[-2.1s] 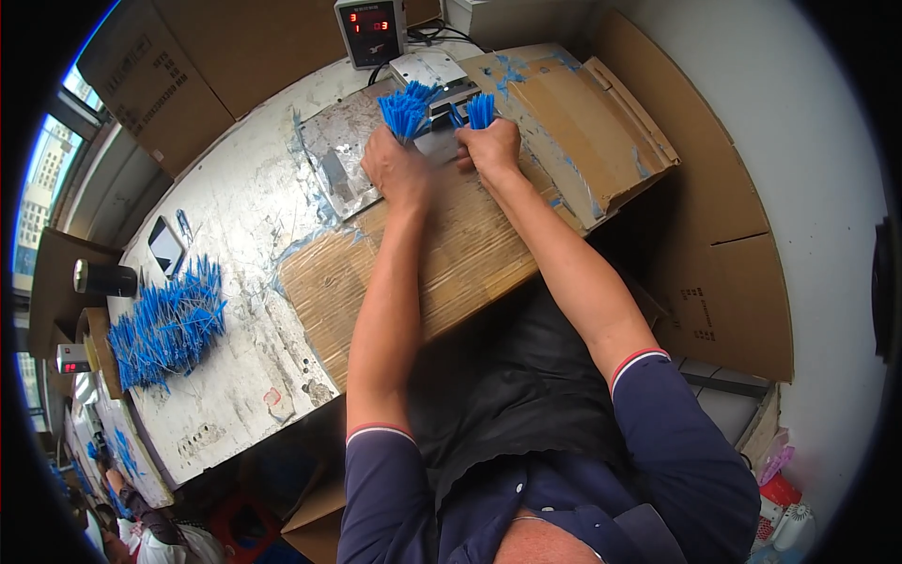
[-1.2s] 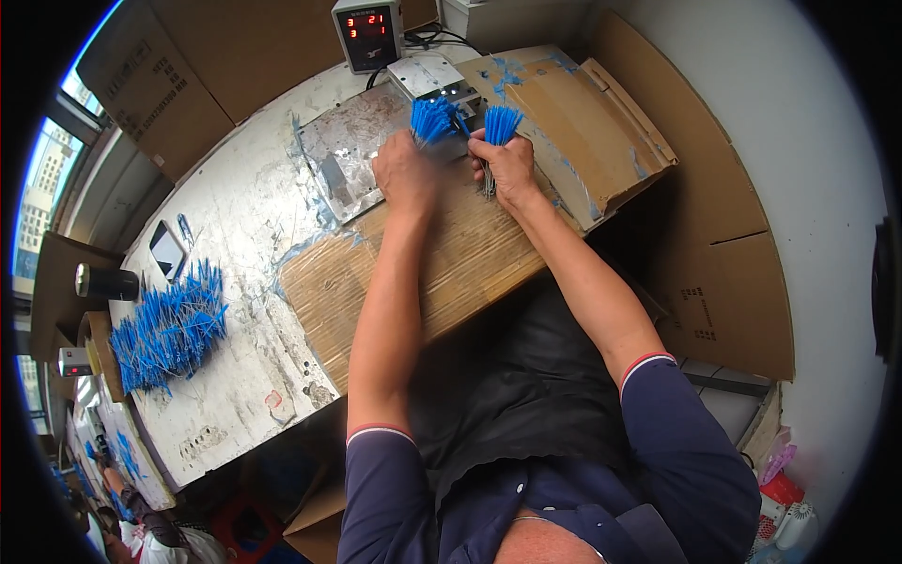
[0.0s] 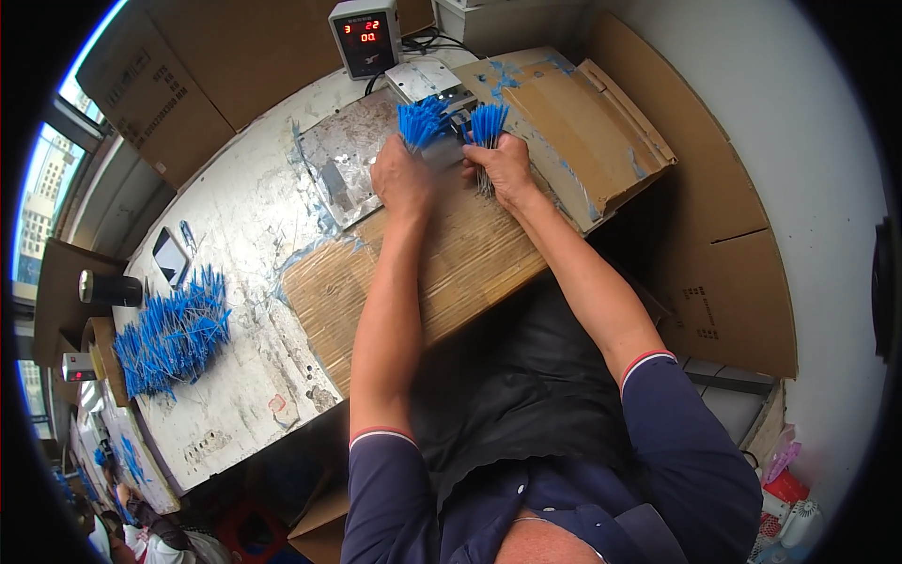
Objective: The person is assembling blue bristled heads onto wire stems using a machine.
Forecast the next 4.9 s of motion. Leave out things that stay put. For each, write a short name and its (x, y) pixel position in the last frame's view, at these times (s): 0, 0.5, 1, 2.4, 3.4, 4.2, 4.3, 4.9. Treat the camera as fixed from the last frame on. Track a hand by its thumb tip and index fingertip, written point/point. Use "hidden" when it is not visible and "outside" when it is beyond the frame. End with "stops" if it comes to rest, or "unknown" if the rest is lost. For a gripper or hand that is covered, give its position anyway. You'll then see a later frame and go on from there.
large bundle of blue-tipped wire stems: (420, 130) (422, 131) (402, 128) (400, 128) (427, 131) (419, 130) (424, 128) (427, 130)

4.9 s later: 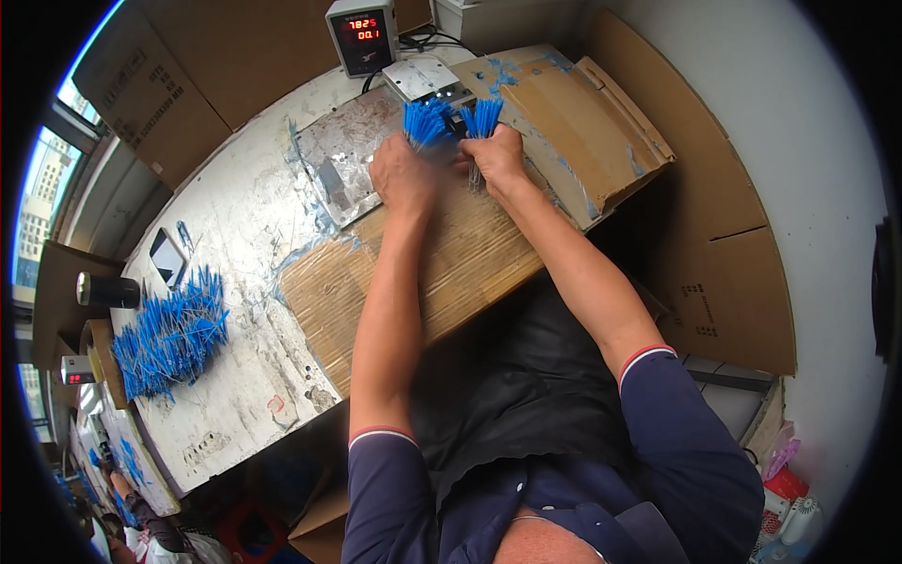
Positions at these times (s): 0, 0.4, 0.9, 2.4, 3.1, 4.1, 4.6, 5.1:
large bundle of blue-tipped wire stems: (424, 128) (396, 125) (399, 124) (399, 124) (419, 127) (397, 126) (413, 126) (421, 127)
left hand: (414, 148)/(407, 144) (396, 147)/(390, 146) (396, 142)/(392, 138) (398, 145)/(392, 143) (411, 149)/(406, 145) (400, 145)/(394, 143) (407, 145)/(401, 143) (413, 144)/(405, 145)

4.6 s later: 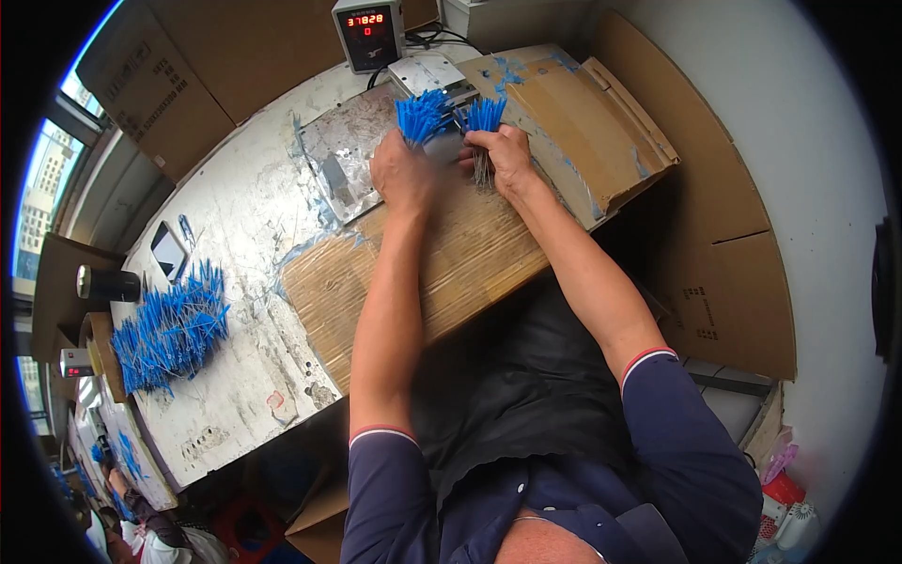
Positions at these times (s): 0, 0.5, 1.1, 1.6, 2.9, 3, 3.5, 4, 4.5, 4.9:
large bundle of blue-tipped wire stems: (420, 123) (428, 124) (407, 121) (409, 121) (411, 122) (402, 118) (378, 117) (381, 117) (413, 127) (404, 127)
small bundle of blue-tipped wire stems: (485, 127) (480, 129) (483, 129) (482, 121) (490, 125) (487, 126) (493, 122) (488, 126) (494, 111) (497, 118)
left hand: (414, 141)/(407, 139) (420, 140)/(411, 141) (403, 141)/(398, 138) (405, 136)/(399, 133) (425, 142)/(419, 138) (420, 135)/(421, 137) (406, 128)/(405, 128) (409, 130)/(408, 132) (434, 149)/(433, 151) (429, 152)/(425, 151)
right hand: (469, 135)/(470, 135) (461, 141)/(466, 140) (463, 142)/(472, 135) (456, 130)/(466, 129) (469, 124)/(473, 131) (465, 127)/(468, 131) (466, 126)/(472, 126) (461, 135)/(468, 139) (461, 114)/(467, 112) (466, 119)/(475, 120)

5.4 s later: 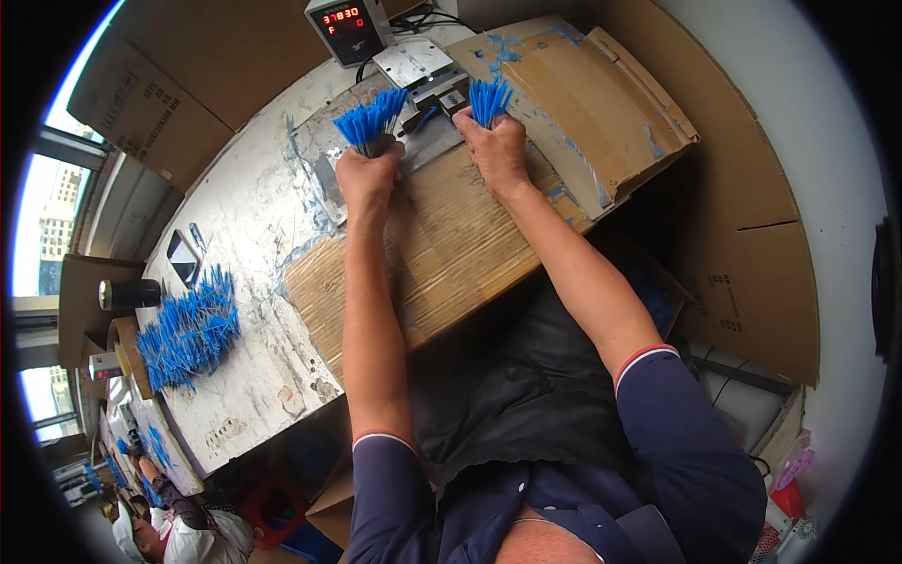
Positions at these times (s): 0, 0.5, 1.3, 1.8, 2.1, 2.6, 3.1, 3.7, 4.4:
large bundle of blue-tipped wire stems: (371, 124) (375, 114) (382, 110) (380, 110) (380, 108) (374, 122) (388, 130) (420, 130) (406, 133)
small bundle of blue-tipped wire stems: (486, 111) (482, 110) (481, 111) (481, 112) (479, 109) (498, 108) (490, 110) (510, 111) (487, 113)
left hand: (400, 146)/(395, 148) (408, 136)/(402, 143) (416, 130)/(410, 137) (414, 130)/(407, 142) (416, 126)/(410, 134) (409, 141)/(403, 144) (416, 155)/(410, 151) (444, 157)/(440, 153) (432, 153)/(435, 147)
right hand: (458, 118)/(461, 123) (454, 119)/(458, 120) (453, 118)/(459, 119) (454, 122)/(457, 125) (454, 120)/(458, 123) (471, 107)/(470, 109) (462, 112)/(462, 115) (487, 108)/(483, 114) (464, 120)/(457, 113)

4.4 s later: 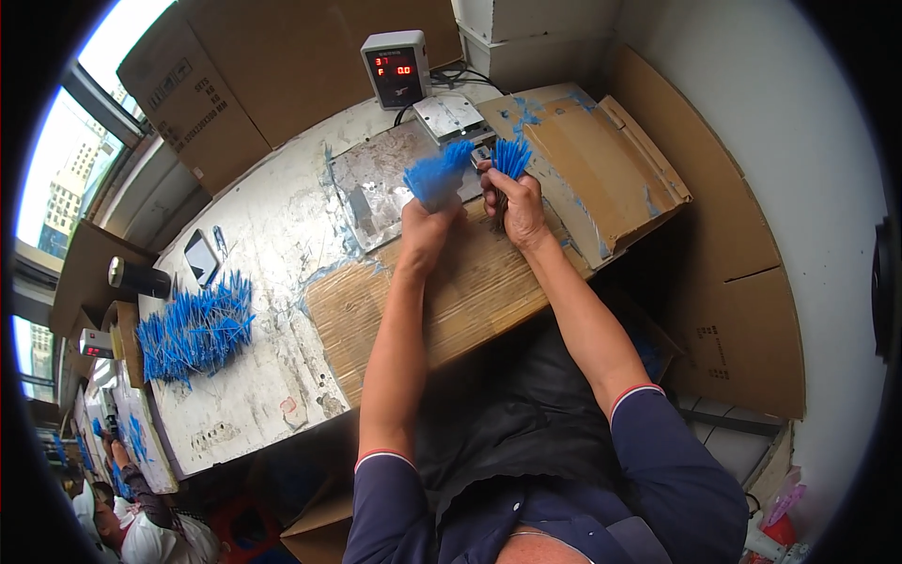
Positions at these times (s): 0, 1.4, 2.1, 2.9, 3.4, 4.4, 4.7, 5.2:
large bundle of blue-tipped wire stems: (437, 178) (393, 177) (400, 174) (443, 161) (415, 162) (441, 162) (450, 164) (420, 160)
left hand: (458, 199)/(460, 194) (422, 180)/(419, 183) (414, 180)/(405, 176) (441, 180)/(435, 171) (419, 175)/(414, 168) (434, 181)/(429, 172) (436, 183)/(432, 177) (418, 177)/(417, 169)
right hand: (490, 172)/(483, 166) (480, 193)/(492, 187) (474, 167)/(484, 166) (482, 181)/(488, 175) (480, 170)/(488, 166) (486, 180)/(487, 179) (490, 181)/(492, 181) (479, 173)/(494, 168)

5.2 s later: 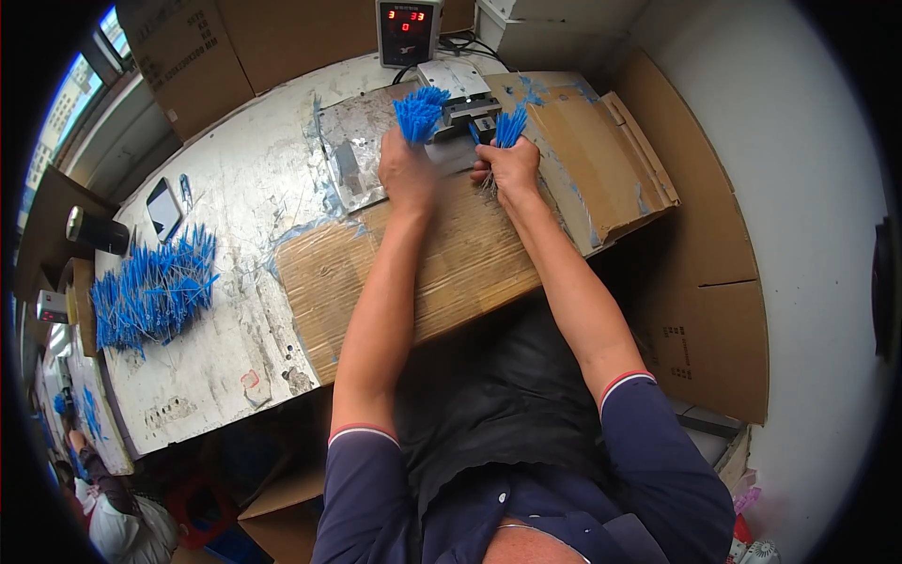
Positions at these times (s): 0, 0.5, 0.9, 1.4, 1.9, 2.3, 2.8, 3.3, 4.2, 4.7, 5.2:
large bundle of blue-tipped wire stems: (419, 121) (425, 122) (444, 126) (434, 123) (421, 122) (440, 125) (449, 129) (421, 121) (452, 131) (422, 123) (437, 126)
left hand: (414, 139)/(414, 131) (417, 143)/(417, 131) (427, 146)/(426, 137) (423, 145)/(420, 137) (415, 140)/(411, 133) (428, 144)/(424, 134) (432, 149)/(428, 141) (414, 142)/(409, 135) (432, 149)/(428, 140) (419, 142)/(412, 138) (426, 145)/(420, 139)

